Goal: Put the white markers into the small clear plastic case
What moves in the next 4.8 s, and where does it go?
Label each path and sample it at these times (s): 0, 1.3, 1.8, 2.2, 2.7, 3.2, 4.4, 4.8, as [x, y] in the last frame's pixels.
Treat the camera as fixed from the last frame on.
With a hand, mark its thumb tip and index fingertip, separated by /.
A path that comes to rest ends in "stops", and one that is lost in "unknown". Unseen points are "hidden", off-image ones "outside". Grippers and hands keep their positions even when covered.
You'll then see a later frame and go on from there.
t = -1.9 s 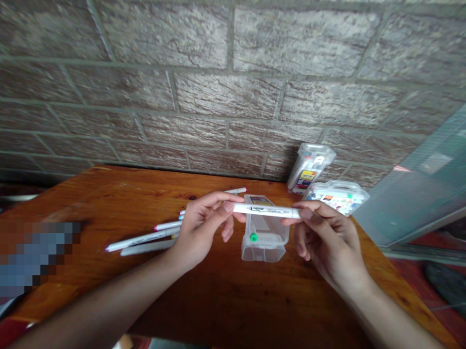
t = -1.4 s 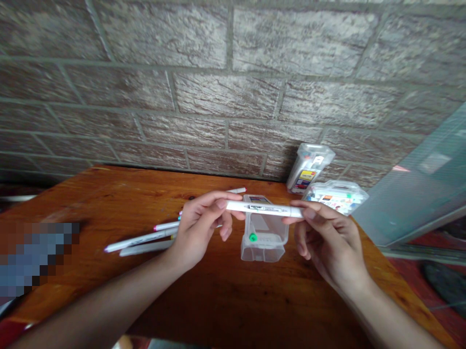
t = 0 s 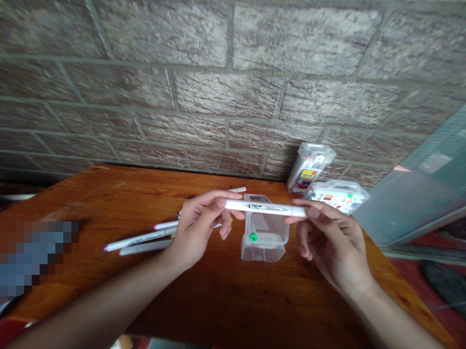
white marker with yellow ends: [265, 207] [270, 210] [270, 214] stops
left hand: [228, 200]/[241, 197] [244, 209]/[243, 202] [248, 215]/[245, 209] [246, 213]/[246, 206] [245, 213]/[243, 211] [246, 213]/[243, 213] [249, 215]/[247, 211] [247, 213]/[247, 210]
right hand: [308, 207]/[296, 202] [302, 212]/[294, 204] [289, 219]/[293, 213] [294, 216]/[292, 211] [291, 217]/[295, 217] [291, 218]/[294, 217] stops

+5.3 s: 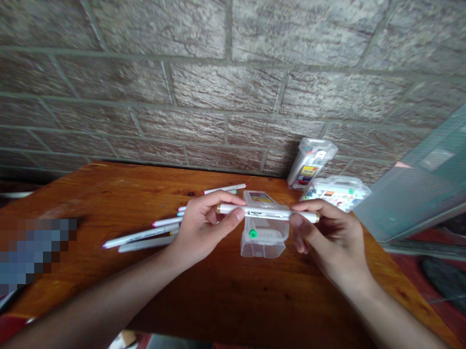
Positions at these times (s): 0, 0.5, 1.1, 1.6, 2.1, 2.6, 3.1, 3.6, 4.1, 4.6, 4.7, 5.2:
left hand: [247, 210]/[246, 207] [247, 210]/[248, 207] [245, 205]/[247, 205] [235, 202]/[243, 199] [228, 195]/[240, 192] [225, 195]/[239, 189] [221, 195]/[238, 188] [225, 194]/[238, 188] [248, 212]/[245, 206] [246, 210]/[245, 206] stops
right hand: [291, 215]/[291, 212] [290, 214]/[292, 211] [292, 213]/[292, 211] [302, 207]/[295, 205] [309, 203]/[298, 200] [313, 203]/[299, 201] [313, 204]/[298, 198] [310, 203]/[296, 195] [288, 216]/[293, 210] stops

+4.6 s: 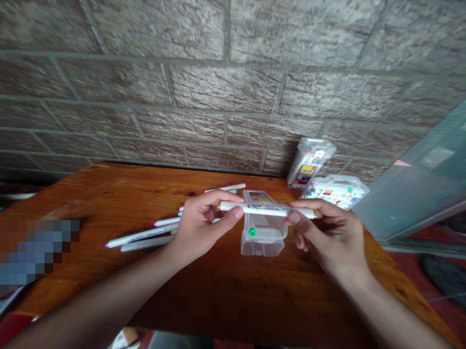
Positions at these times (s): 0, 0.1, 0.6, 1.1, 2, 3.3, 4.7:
left hand: [245, 209]/[244, 205] [246, 210]/[244, 205] [244, 210]/[244, 206] [245, 210]/[244, 205] [232, 200]/[241, 194] [221, 195]/[236, 191] [239, 204]/[240, 196]
right hand: [289, 214]/[289, 206] [287, 215]/[288, 207] [289, 215]/[290, 208] [288, 215]/[290, 208] [302, 205]/[293, 202] [312, 203]/[293, 196] [295, 210]/[294, 203]

